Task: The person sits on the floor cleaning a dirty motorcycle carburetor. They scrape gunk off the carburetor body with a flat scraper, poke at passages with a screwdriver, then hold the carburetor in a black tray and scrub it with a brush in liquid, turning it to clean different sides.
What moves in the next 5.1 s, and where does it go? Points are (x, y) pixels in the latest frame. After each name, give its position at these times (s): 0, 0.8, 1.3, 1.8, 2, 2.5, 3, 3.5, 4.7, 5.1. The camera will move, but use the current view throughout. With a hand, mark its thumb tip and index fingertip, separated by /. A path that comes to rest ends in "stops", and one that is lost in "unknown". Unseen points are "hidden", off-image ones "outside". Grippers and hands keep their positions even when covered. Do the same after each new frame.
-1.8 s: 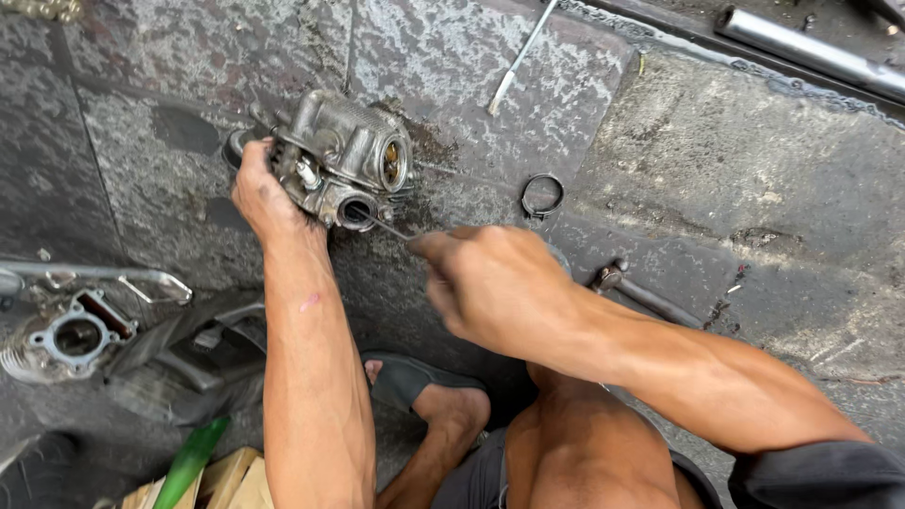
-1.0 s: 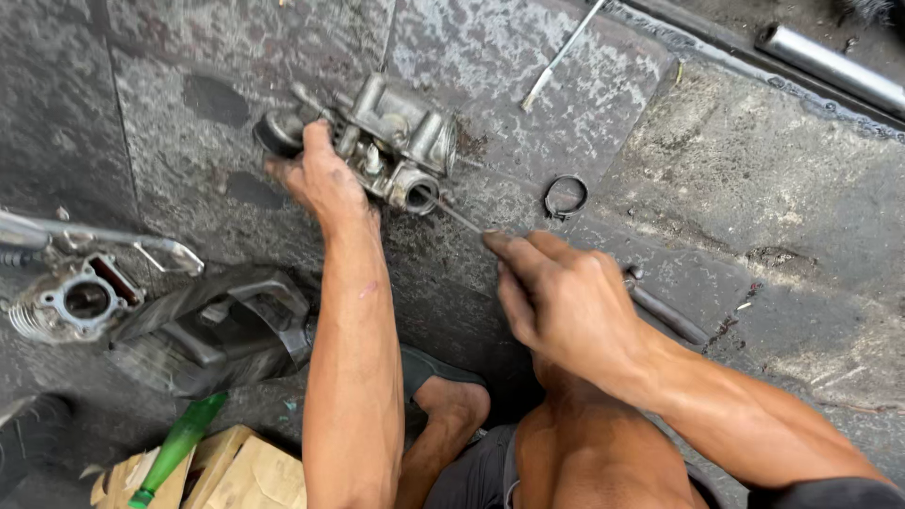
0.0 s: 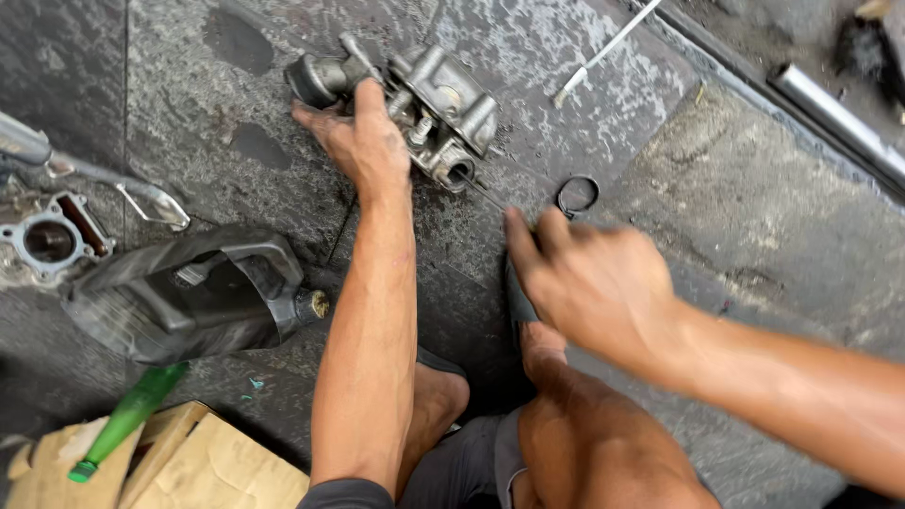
grey metal carburetor body: (428, 113) (427, 108) (429, 106) (428, 109) (421, 109) (419, 111) (419, 110) (466, 61) (432, 56) (424, 59)
yellow-handled screwdriver: (501, 206) (502, 208) (499, 200) (502, 209) (497, 210) (506, 219) (490, 222) (536, 173) (492, 147) (480, 148)
left hand: (368, 89)/(300, 87) (372, 78)/(289, 92) (371, 82)/(301, 84) (363, 83)/(300, 83) (361, 81)/(296, 82) (355, 82)/(286, 81) (362, 83)/(295, 79) outside outside (382, 3)/outside
right hand: (544, 263)/(514, 194) (553, 270)/(519, 216) (543, 243)/(515, 191) (521, 252)/(501, 201) (530, 247)/(503, 205) (538, 264)/(522, 228) (521, 270)/(507, 231) (569, 223)/(551, 177) (539, 232)/(514, 145) (535, 189)/(499, 130)

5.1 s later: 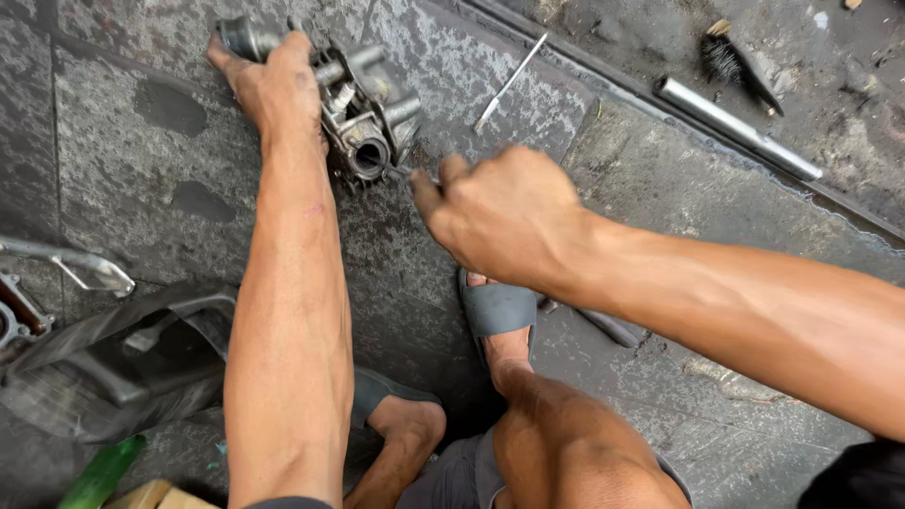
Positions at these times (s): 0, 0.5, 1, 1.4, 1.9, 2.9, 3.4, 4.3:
grey metal carburetor body: (356, 106) (347, 104) (336, 110) (331, 108) (345, 109) (349, 132) (360, 138) (369, 146)
yellow-handled screwdriver: (409, 175) (445, 174) (466, 170) (457, 160) (453, 151) (430, 212) (434, 226) (452, 240)
left hand: (310, 61)/(222, 33) (297, 38)/(196, 39) (277, 49)/(223, 28) (277, 46)/(205, 26) (287, 50)/(220, 44) (299, 103)/(227, 77) (307, 111)/(224, 88) (311, 111)/(226, 92)
right hand: (463, 205)/(423, 158) (495, 228)/(489, 175) (480, 228)/(469, 185) (476, 223)/(446, 173) (476, 184)/(428, 136) (459, 217)/(440, 218) (459, 241)/(448, 228) (467, 253)/(453, 237)

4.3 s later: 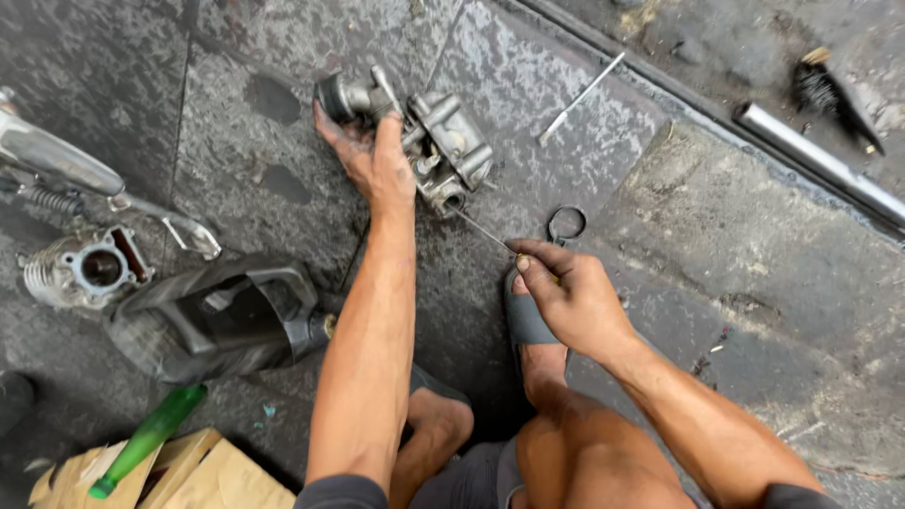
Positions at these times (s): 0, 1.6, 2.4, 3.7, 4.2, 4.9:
grey metal carburetor body: (436, 148) (389, 179) (397, 229) (394, 194) stops
yellow-handled screwdriver: (502, 245) (696, 283) (762, 243) stops
flat wooden-handled wire brush: (834, 98) (834, 98) hidden (839, 62) (428, 126) (455, 168)
left hand: (387, 111)/(317, 90) (334, 169)/(320, 135) (381, 216)/(347, 180) (366, 175)/(340, 179) (345, 187)/(332, 187) (393, 212)/(365, 197)
right hand: (515, 259)/(504, 242) (696, 310)/(713, 292) (803, 209)/(802, 228) (797, 109)/(815, 75) (456, 148)/(451, 120) (527, 229)/(534, 155)

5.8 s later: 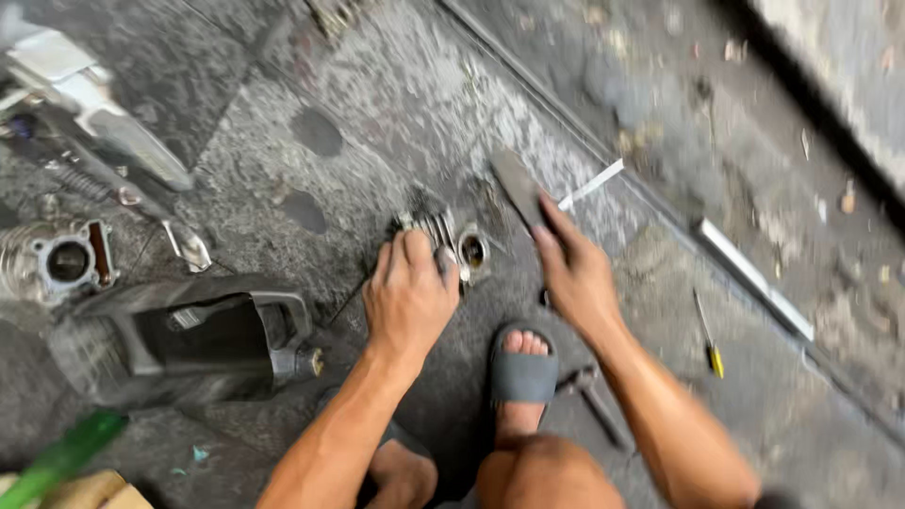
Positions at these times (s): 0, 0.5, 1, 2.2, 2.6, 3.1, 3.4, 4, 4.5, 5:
grey metal carburetor body: (445, 243) (418, 249) (437, 244) (413, 291) (409, 292) (419, 290) (411, 295) (408, 292) (405, 260) (398, 254)
flat wooden-handled wire brush: (523, 195) (515, 229) (473, 268) (499, 253) (433, 308) (493, 239) (429, 281) (438, 295) (469, 242) (502, 241)
left hand: (456, 256)/(431, 232) (378, 241)/(359, 241) (405, 256)/(395, 240) (361, 329)/(357, 316) (356, 327)/(353, 317) (363, 321)/(360, 312) (362, 318)/(359, 310) (354, 327)/(353, 326) (349, 313)/(369, 325) (337, 289)/(360, 315)
right hand: (523, 220)/(529, 180) (524, 276)/(529, 247) (505, 296)/(510, 256) (503, 300)/(509, 268) (466, 326)/(464, 291) (493, 261)/(500, 244) (474, 308)/(457, 274) (500, 299)/(490, 273) (475, 296)/(480, 262) (506, 272)/(508, 240)

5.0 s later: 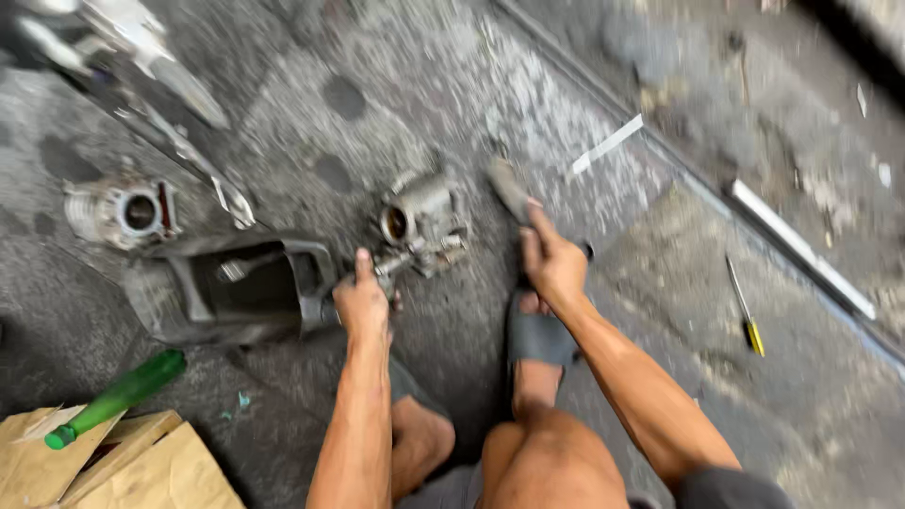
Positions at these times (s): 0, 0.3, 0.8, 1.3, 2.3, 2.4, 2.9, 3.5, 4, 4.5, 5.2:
grey metal carburetor body: (421, 219) (430, 209) (262, 325) (166, 481) (243, 293) (259, 287) (289, 266) (337, 245) (333, 255) stops
flat wooden-handled wire brush: (513, 195) (508, 207) (598, 240) (629, 228) stops
black cut-open plastic jug tray: (233, 287) (233, 287) (233, 287) (233, 287) (342, 247) (340, 247) (368, 233) stops
black-handled paintbrush: (249, 266) (249, 266) (249, 266) (249, 266) (249, 266) (249, 266) (324, 247) (408, 227) (397, 209) (400, 221) (396, 263)
left hand: (363, 249)/(385, 276) (377, 229)/(399, 259) (206, 339)/(199, 366) outside (178, 334)/(195, 343) (198, 323)/(212, 327) (243, 292)/(249, 299) (285, 251)/(286, 261) (317, 270)/(280, 255) (364, 289)/(298, 229) (367, 284)/(300, 222)
right hand: (524, 236)/(526, 203) (532, 244)/(534, 211) (584, 252)/(594, 232) (530, 213)/(564, 186) (476, 170)/(482, 145) (461, 192)/(460, 164) (416, 200)/(413, 185) (412, 228)/(417, 215) (379, 222)/(374, 210) (399, 223)/(396, 211) (370, 269)/(365, 255)

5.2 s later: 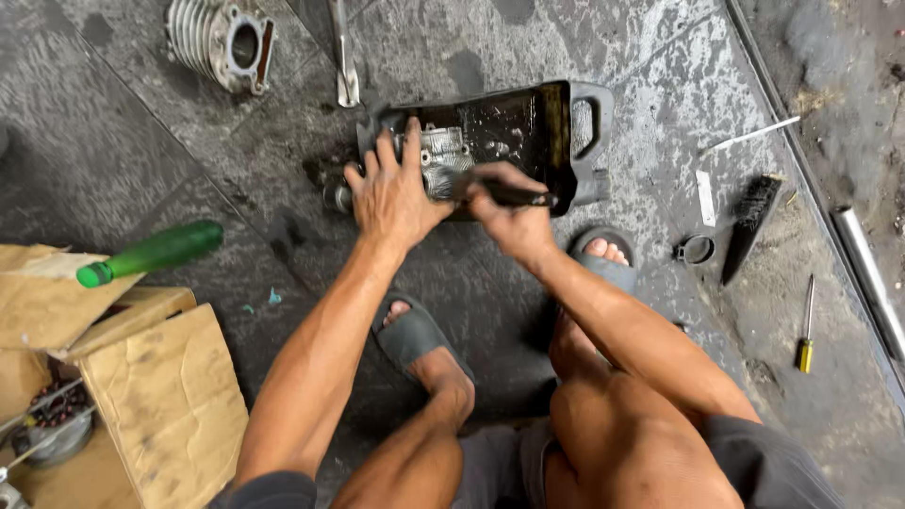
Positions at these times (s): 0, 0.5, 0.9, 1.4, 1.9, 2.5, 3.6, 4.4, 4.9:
grey metal carburetor body: (427, 164) (429, 162) (433, 162) (422, 171) (454, 156) (453, 183) (435, 172) (431, 144) (421, 185)
black-handled paintbrush: (502, 192) (487, 182) (503, 138) (512, 132) (542, 126) (508, 157) (540, 130) (482, 176) (486, 144)
left hand: (455, 207)/(410, 117) (453, 218)/(405, 118) (454, 208)/(408, 121) (364, 169)/(359, 185) (450, 153)/(413, 130) (433, 206)/(431, 154) (405, 121)/(404, 115) (396, 101)/(400, 92) (381, 144)/(390, 110)
right hand: (478, 189)/(476, 173) (472, 169)/(474, 153) (467, 145)/(472, 131) (491, 142)/(492, 123) (518, 137)/(518, 117) (518, 168)/(519, 155) (518, 144)/(531, 121) (461, 173)/(448, 147) (462, 166)/(444, 141)

